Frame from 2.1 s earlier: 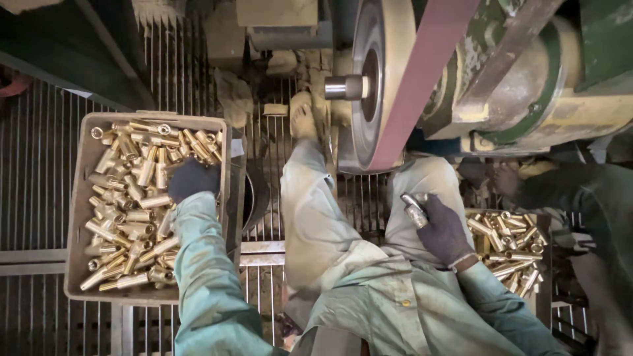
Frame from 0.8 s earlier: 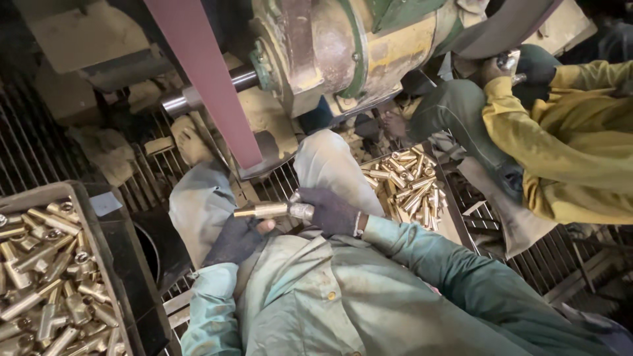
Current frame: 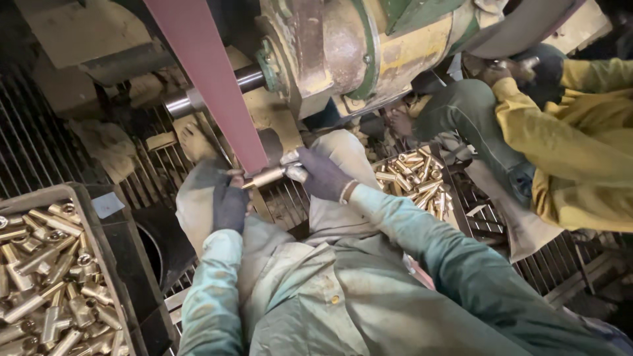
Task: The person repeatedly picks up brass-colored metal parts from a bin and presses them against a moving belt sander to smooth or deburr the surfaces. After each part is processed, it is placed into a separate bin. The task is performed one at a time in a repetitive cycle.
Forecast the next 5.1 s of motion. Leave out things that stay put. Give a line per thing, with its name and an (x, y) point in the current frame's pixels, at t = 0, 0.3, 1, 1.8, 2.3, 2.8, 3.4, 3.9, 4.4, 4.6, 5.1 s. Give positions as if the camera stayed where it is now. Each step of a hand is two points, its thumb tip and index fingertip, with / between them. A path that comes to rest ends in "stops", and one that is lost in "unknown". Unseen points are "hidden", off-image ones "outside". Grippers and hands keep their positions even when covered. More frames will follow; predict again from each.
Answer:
silver metal holding tool: (294, 170) (289, 168) (287, 167) (287, 163) (288, 170) (281, 170) (281, 170) (280, 167) (279, 162) (277, 169) (278, 170)
brass cylindrical fitting: (264, 178) (263, 176) (263, 179) (267, 182) (260, 181) (255, 181) (258, 184) (258, 186) (256, 180) (250, 182) (253, 183)
left hand: (237, 178)/(241, 176) (237, 177)/(239, 176) (239, 180)/(240, 179) (242, 181)/(241, 178) (233, 179)/(237, 181) (228, 184)/(229, 181) (230, 185)/(232, 184) (232, 187)/(233, 185) (230, 177)/(234, 182) (226, 183)/(227, 187) (226, 184)/(229, 181)
right hand: (291, 171)/(289, 163) (288, 169)/(285, 159) (285, 166)/(288, 160) (283, 158)/(289, 158) (285, 168)/(283, 164) (280, 170)/(283, 151) (277, 165)/(281, 160) (277, 163)/(281, 157) (279, 159)/(280, 157) (275, 169)/(273, 162) (275, 169)/(279, 161)

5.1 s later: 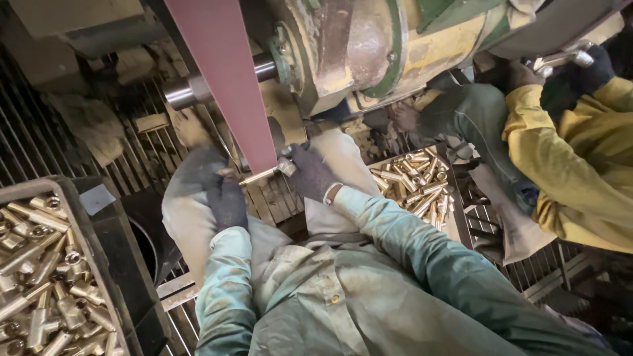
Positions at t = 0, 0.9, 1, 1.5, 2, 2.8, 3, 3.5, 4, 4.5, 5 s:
silver metal holding tool: (286, 164) (296, 170) (295, 168) (289, 161) (293, 161) (288, 152) (301, 173) (364, 213) (435, 207) (446, 225) (405, 179)
brass cylindrical fitting: (258, 176) (265, 177) (266, 175) (263, 176) (264, 171) (264, 169) (267, 179) (329, 191) (426, 180) (453, 206) hidden
left hand: (230, 176)/(233, 173) (235, 175)/(238, 171) (237, 174)/(238, 170) (234, 173)/(235, 172) (234, 167)/(240, 169) (237, 165)/(238, 166) (238, 174)/(239, 172) (281, 176)/(284, 174) (270, 194)/(268, 197) (265, 199)/(262, 202) (164, 213)/(160, 212)
right hand: (283, 162)/(287, 154) (293, 168)/(289, 159) (292, 166)/(288, 157) (288, 160)/(291, 151) (289, 156)/(288, 151) (284, 147)/(289, 152) (295, 173)/(290, 168) (358, 210)/(357, 214) (434, 201)/(427, 211) (449, 220)/(439, 230) (404, 173)/(399, 180)

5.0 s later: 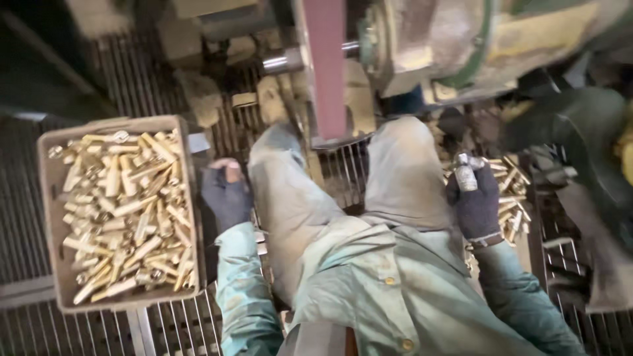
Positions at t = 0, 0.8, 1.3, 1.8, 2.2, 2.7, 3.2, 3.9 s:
silver metal holding tool: (465, 175) (391, 171) (380, 179) (367, 194) (367, 197) (374, 189) (370, 159) (357, 144)
brass cylindrical fitting: hidden hidden (188, 205) (318, 182) (329, 188) (336, 182) (336, 159) (330, 149)
left hand: (235, 166)/(232, 165) (174, 187)/(164, 192) (181, 225)/(196, 206) (325, 193)/(325, 188) (335, 200)/(333, 191) (319, 189)/(318, 170) (310, 153)/(313, 151) (304, 142)/(305, 142)
right hand: (465, 168)/(458, 176) (387, 167)/(383, 157) (374, 179)/(367, 170) (358, 194)/(355, 180) (361, 198)/(362, 191) (367, 192)/(366, 189) (366, 160)/(363, 149) (356, 146)/(355, 135)

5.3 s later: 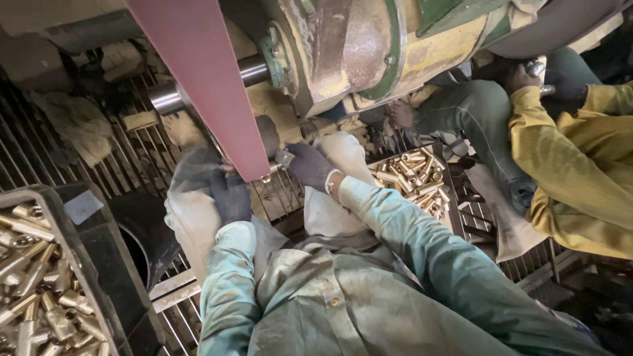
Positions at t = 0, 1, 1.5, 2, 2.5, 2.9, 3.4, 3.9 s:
silver metal holding tool: (284, 158) (279, 168) (277, 166) (278, 160) (279, 169) (278, 172) (279, 161) (282, 171)
brass cylindrical fitting: (262, 175) (249, 179) stops
left hand: (233, 174)/(234, 171) (220, 179)/(220, 176) (221, 177)/(222, 176) (225, 179)/(226, 175) (221, 180)/(223, 181) (220, 180)/(222, 177) stops
right hand: (280, 153)/(285, 154) (279, 170)/(281, 158) (274, 164)/(280, 154) (275, 158)/(279, 156) (279, 168)/(278, 160) (275, 170)/(280, 159) (276, 160)/(279, 157) (280, 169)/(279, 160)

